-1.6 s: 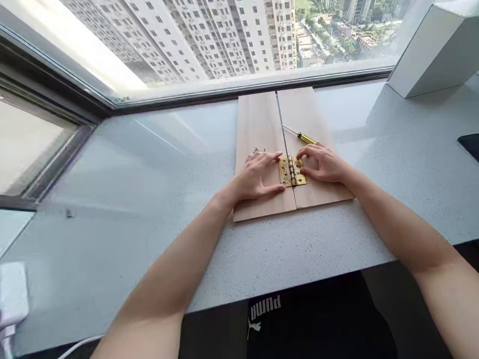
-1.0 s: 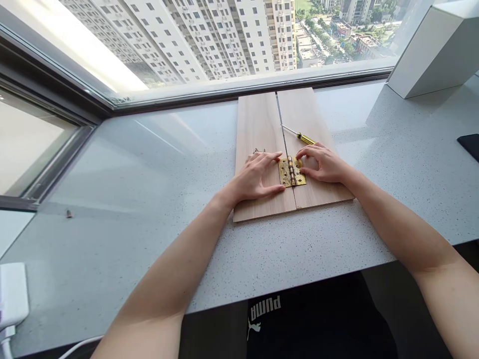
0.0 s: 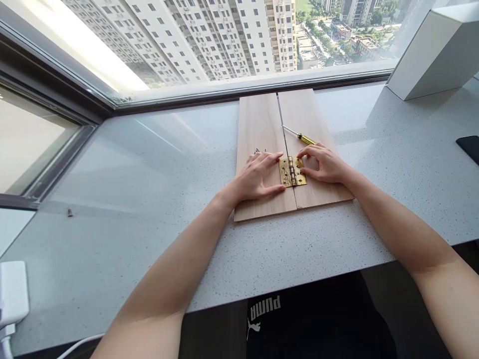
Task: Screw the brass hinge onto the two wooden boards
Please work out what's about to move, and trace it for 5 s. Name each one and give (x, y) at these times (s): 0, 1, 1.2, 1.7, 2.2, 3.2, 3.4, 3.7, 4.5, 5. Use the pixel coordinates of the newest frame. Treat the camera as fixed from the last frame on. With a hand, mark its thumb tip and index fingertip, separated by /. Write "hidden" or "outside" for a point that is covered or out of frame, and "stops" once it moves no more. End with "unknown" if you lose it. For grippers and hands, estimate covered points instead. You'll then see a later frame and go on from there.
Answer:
brass hinge: (293, 172) (293, 171) (293, 172) (293, 172) (293, 172) (295, 177) (294, 183) (292, 178) (289, 155) (282, 155)
left hand: (286, 188)/(286, 154) (287, 189)/(285, 157) (271, 160)/(268, 149) (265, 159)/(269, 153) (274, 153)/(277, 154) (296, 188)/(292, 167) (295, 195)/(288, 173) (295, 192)/(287, 164) (297, 159)/(295, 157) (292, 155)/(283, 153)
right hand: (299, 171)/(297, 162) (300, 167)/(299, 159) (307, 147)/(309, 147) (307, 151)/(300, 144) (308, 152)/(302, 146) (294, 187)/(300, 167) (293, 194)/(300, 172) (291, 191)/(296, 164) (288, 156)/(283, 157) (283, 169)/(275, 152)

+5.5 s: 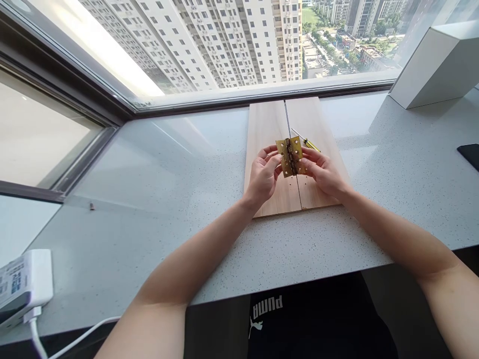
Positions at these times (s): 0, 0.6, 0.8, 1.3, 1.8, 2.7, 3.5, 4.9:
brass hinge: (291, 157) (293, 159) (294, 158) (296, 155) (295, 157) (296, 160) (296, 164) (298, 174)
left hand: (284, 152)/(279, 147) (285, 153)/(285, 149) (285, 153)/(283, 149) (289, 155)/(289, 145) (288, 151)/(286, 146) (304, 162)/(294, 160) (293, 159)/(292, 156) (298, 189)/(289, 169)
right hand: (297, 159)/(290, 149) (298, 159)/(294, 153) (299, 157)/(297, 153) (300, 160)/(300, 157) (303, 156)/(300, 153) (295, 166)/(296, 167) (294, 164)/(298, 163) (300, 178)/(304, 168)

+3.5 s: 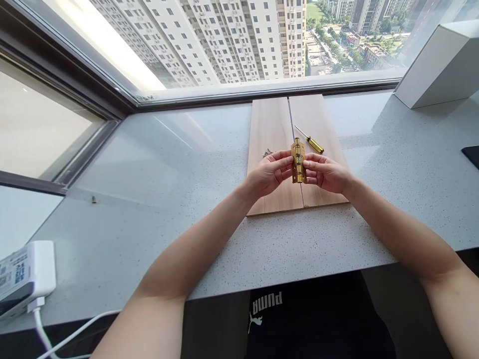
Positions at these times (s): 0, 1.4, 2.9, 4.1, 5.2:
brass hinge: (299, 162) (300, 172) stops
left hand: (296, 157)/(295, 154) (300, 187)/(291, 166) (298, 187)/(291, 165) (294, 189)/(292, 164) (294, 187)/(292, 163)
right hand: (297, 162)/(301, 161) (303, 176)/(307, 166) (304, 186)/(306, 173) stops

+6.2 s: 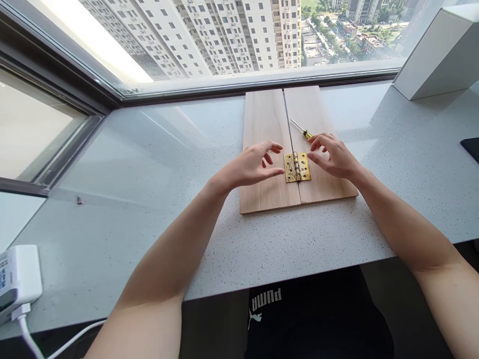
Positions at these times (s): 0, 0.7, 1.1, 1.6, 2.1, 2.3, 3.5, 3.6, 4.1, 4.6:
small metal screw: hidden hidden hidden (262, 153) (263, 144) (264, 143) (287, 153) stops
left hand: (285, 171)/(283, 152) (262, 154)/(271, 149) (268, 154)/(271, 155) (265, 155)/(268, 157) (262, 147)/(263, 145) (265, 144)/(266, 143) (286, 153)/(287, 148) (286, 154)/(286, 152) (286, 155)/(289, 154) (287, 156)/(289, 155)
right hand: (307, 155)/(311, 155) (317, 150)/(312, 144) stops

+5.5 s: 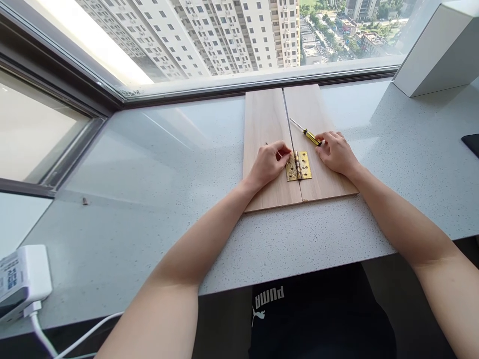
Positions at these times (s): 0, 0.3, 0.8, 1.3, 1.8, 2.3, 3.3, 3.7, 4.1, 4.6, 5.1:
yellow and black screwdriver: (306, 133) (306, 133) (309, 132) (306, 99) (295, 118) (289, 124) (284, 121) (285, 124) stops
left hand: (290, 155)/(291, 156) (289, 155)/(290, 156) (291, 155)/(291, 155) (289, 157)/(280, 152) (288, 157)/(278, 153) stops
right hand: (318, 148)/(313, 142) (318, 149)/(313, 142) (310, 149)/(313, 140) (323, 73)/(319, 72) (289, 101)/(298, 97) (282, 105)/(288, 103) (265, 105)/(277, 97) (269, 109)/(278, 103) (272, 107)/(283, 109) (273, 110)/(284, 111) (266, 111)/(279, 110)

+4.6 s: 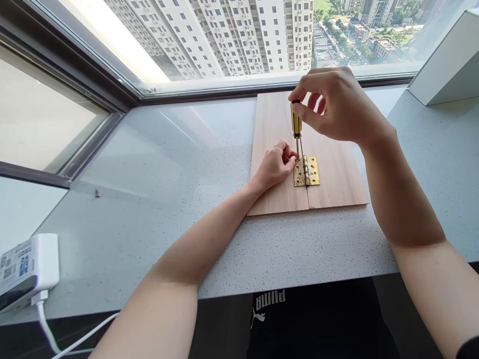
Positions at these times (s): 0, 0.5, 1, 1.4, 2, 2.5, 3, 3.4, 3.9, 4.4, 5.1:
right hand: (287, 114)/(297, 116) (280, 115)/(293, 114) (275, 111)/(281, 113) (285, 115)/(276, 115) (280, 112)/(271, 114) (281, 111)/(284, 115) (278, 106)/(270, 110) (276, 103)/(273, 111) (278, 107)/(275, 115) (278, 114)/(271, 110) (277, 119)/(289, 114)

